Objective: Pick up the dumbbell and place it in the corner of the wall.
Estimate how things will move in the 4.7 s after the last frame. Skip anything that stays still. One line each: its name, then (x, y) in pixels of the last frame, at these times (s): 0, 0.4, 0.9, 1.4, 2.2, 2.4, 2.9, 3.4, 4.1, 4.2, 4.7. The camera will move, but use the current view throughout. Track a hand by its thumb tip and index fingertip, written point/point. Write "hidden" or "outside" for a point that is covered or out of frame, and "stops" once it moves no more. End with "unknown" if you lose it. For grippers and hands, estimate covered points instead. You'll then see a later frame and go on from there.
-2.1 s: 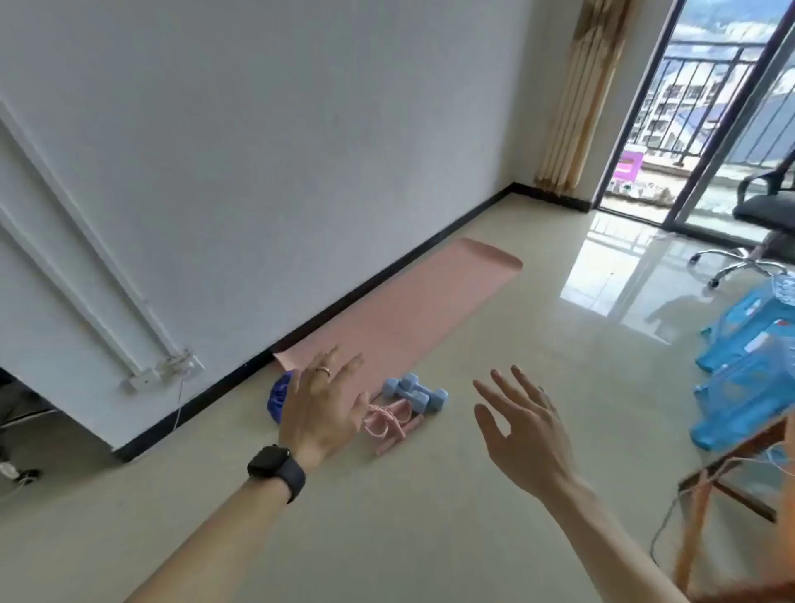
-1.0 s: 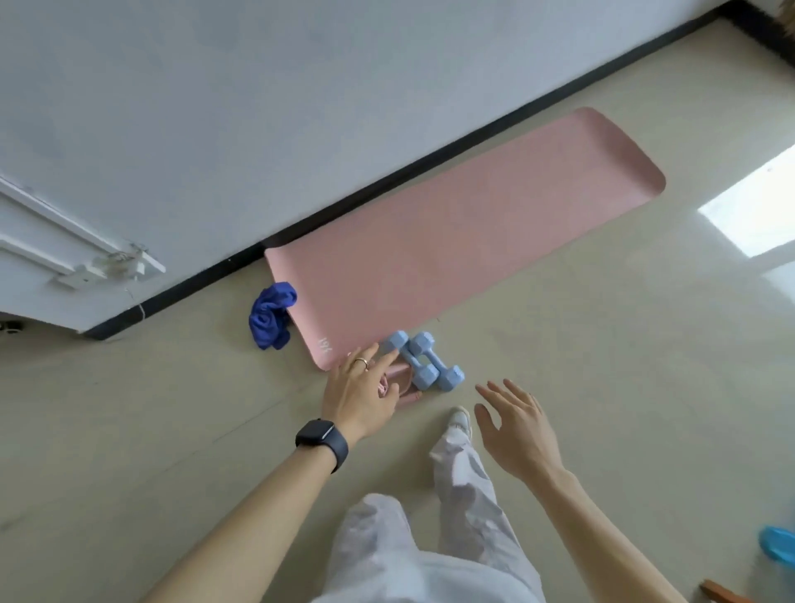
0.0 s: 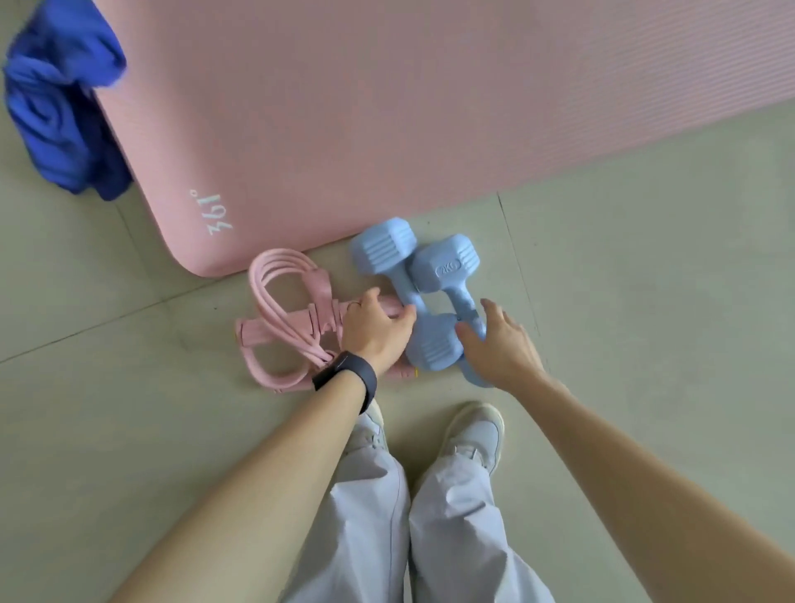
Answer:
light blue dumbbell: (409, 293) (406, 296) (416, 345) hidden hidden hidden hidden hidden hidden hidden hidden
light blue dumbbell: (463, 307) (472, 317) (610, 458) hidden hidden hidden hidden hidden hidden hidden hidden
left hand: (410, 303)/(379, 290) (409, 282)/(404, 288) (423, 295)/(416, 325) unknown
right hand: (463, 322)/(479, 304) (459, 306)/(471, 311) (594, 424)/(600, 446) unknown

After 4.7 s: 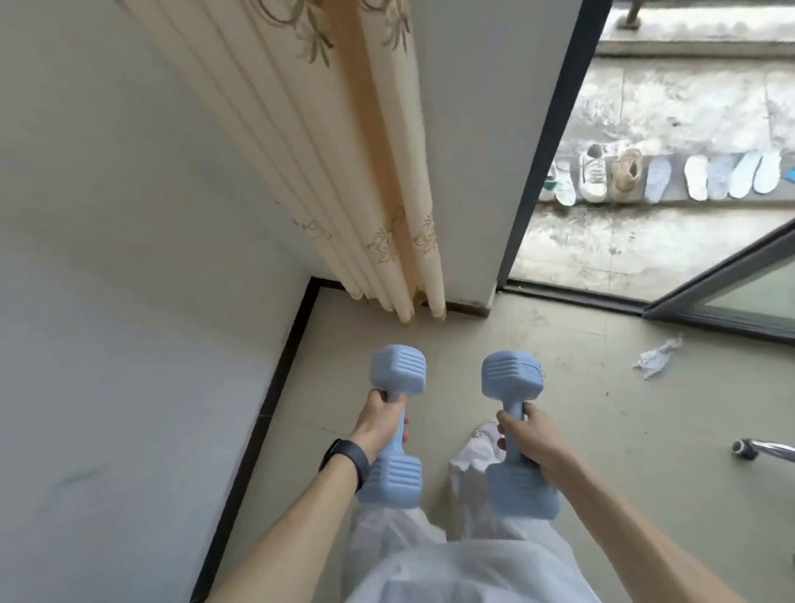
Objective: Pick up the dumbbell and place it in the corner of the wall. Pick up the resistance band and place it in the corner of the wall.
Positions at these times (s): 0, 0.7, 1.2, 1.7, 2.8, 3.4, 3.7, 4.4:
light blue dumbbell: (394, 426) (444, 385) (447, 360) (447, 341) (448, 335) (448, 335) hidden hidden
light blue dumbbell: (517, 433) (496, 401) (477, 369) (473, 346) (472, 343) (472, 343) hidden hidden
left hand: (400, 395)/(396, 402) (452, 372)/(446, 373) (450, 349)/(447, 351) (451, 332)/(446, 331) (399, 320)/(401, 313) (196, 474)/(164, 455) outside unknown
right hand: (505, 422)/(503, 424) (487, 398)/(496, 403) (470, 367)/(477, 368) (467, 343)/(474, 343) (440, 287)/(436, 283) (212, 385)/(175, 380) outside unknown

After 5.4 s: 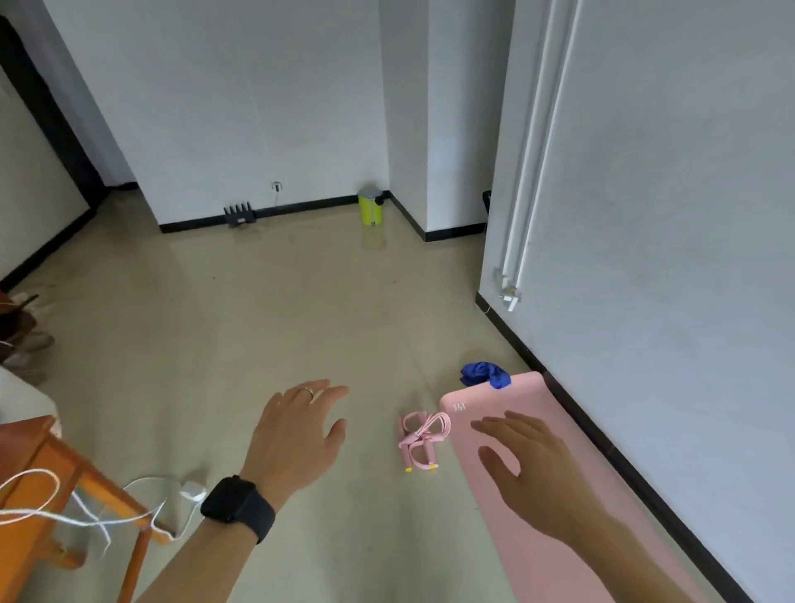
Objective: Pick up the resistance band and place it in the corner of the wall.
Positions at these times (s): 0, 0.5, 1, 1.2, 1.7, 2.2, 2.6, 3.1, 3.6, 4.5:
pink resistance band: (422, 440) (422, 440) (422, 440) (422, 440) (422, 440) (422, 442) (408, 429) (428, 378) (474, 355) outside
left hand: (339, 415)/(344, 382) (364, 329)/(371, 320) (385, 317)/(391, 318) (390, 334)/(396, 338) (383, 387)/(391, 389) (389, 424)/(405, 428) (390, 410)/(395, 412) (411, 361)/(418, 359) (450, 328)/(466, 326) (597, 526)/(667, 574)
right hand: (485, 455)/(472, 427) (438, 353)/(438, 346) (423, 335)/(423, 335) (422, 349)/(426, 352) (401, 416)/(406, 421) (396, 455)/(412, 451) (400, 442)/(404, 446) (423, 390)/(425, 393) (451, 348)/(460, 357) (538, 573)/outside

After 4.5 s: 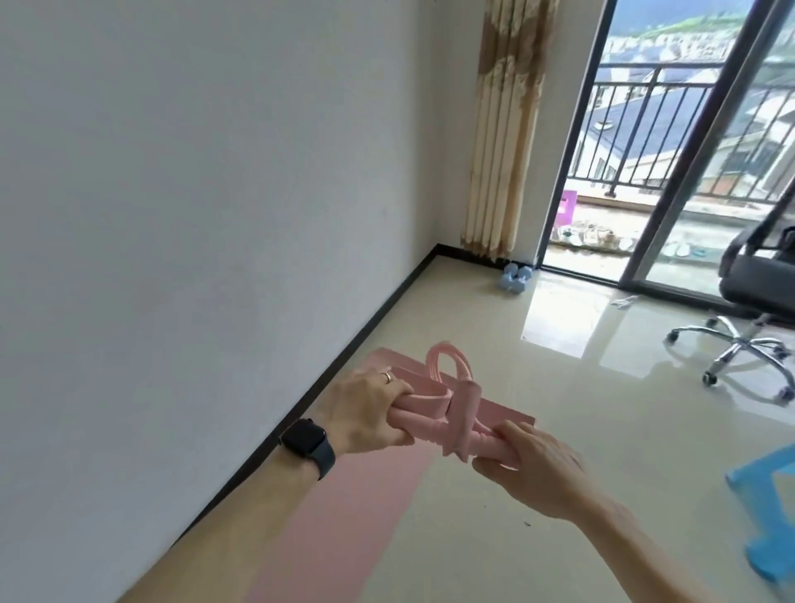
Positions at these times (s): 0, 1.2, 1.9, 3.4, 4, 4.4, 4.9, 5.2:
pink resistance band: (456, 410) (546, 254) (524, 216) (481, 270) (486, 272) (483, 282) stops
left hand: (416, 434)/(414, 392) (538, 239)/(531, 236) (522, 201)/(514, 203) (470, 259)/(471, 257) (471, 264)/(473, 261) (465, 273)/(471, 270) stops
right hand: (476, 457)/(491, 441) (562, 242)/(566, 245) (538, 200)/(544, 205) (488, 263)/(491, 264) (492, 269)/(494, 267) (487, 279)/(488, 278) (488, 280)/(488, 280) (483, 261)/(489, 269)

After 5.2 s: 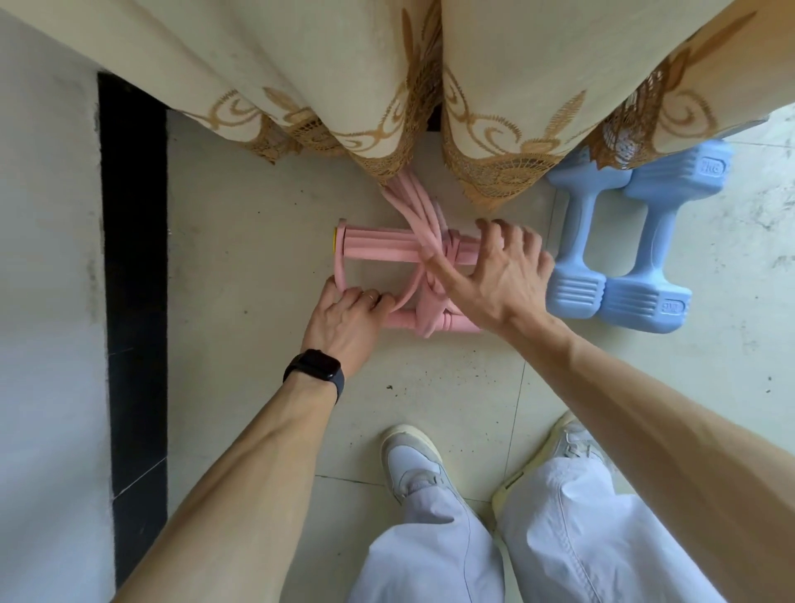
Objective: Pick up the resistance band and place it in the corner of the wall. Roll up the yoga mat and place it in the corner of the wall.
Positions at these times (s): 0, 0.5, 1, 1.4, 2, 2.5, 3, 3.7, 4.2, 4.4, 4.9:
pink resistance band: (431, 264) (416, 291) (438, 215) (438, 218) (449, 222) (449, 222) (449, 222) hidden hidden hidden hidden
left hand: (352, 325)/(380, 308) (324, 341)/(351, 334) (369, 277)/(391, 241) (375, 284)/(392, 234) outside/(354, 555) unknown
right hand: (432, 248)/(472, 245) (411, 258)/(432, 238) (476, 331)/(481, 264) (488, 330)/(490, 264) outside unknown

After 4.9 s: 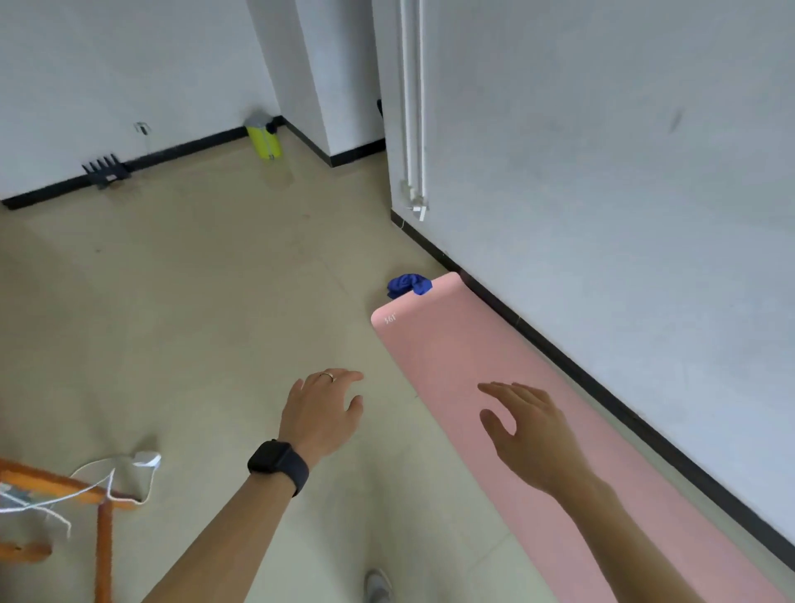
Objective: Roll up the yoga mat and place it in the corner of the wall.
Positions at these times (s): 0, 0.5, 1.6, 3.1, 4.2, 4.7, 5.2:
pink yoga mat: (578, 466) (578, 466) (578, 466) (451, 344) stops
left hand: (356, 394)/(360, 373) (408, 320)/(415, 314) (403, 341)/(408, 335) (405, 335)/(409, 323) (430, 308)/(436, 296) (426, 308)/(431, 297) (425, 308)/(431, 307)
right hand: (485, 409)/(480, 381) (483, 356)/(485, 346) (428, 365)/(435, 362) (426, 318)/(437, 317) (436, 329)/(444, 321) stops

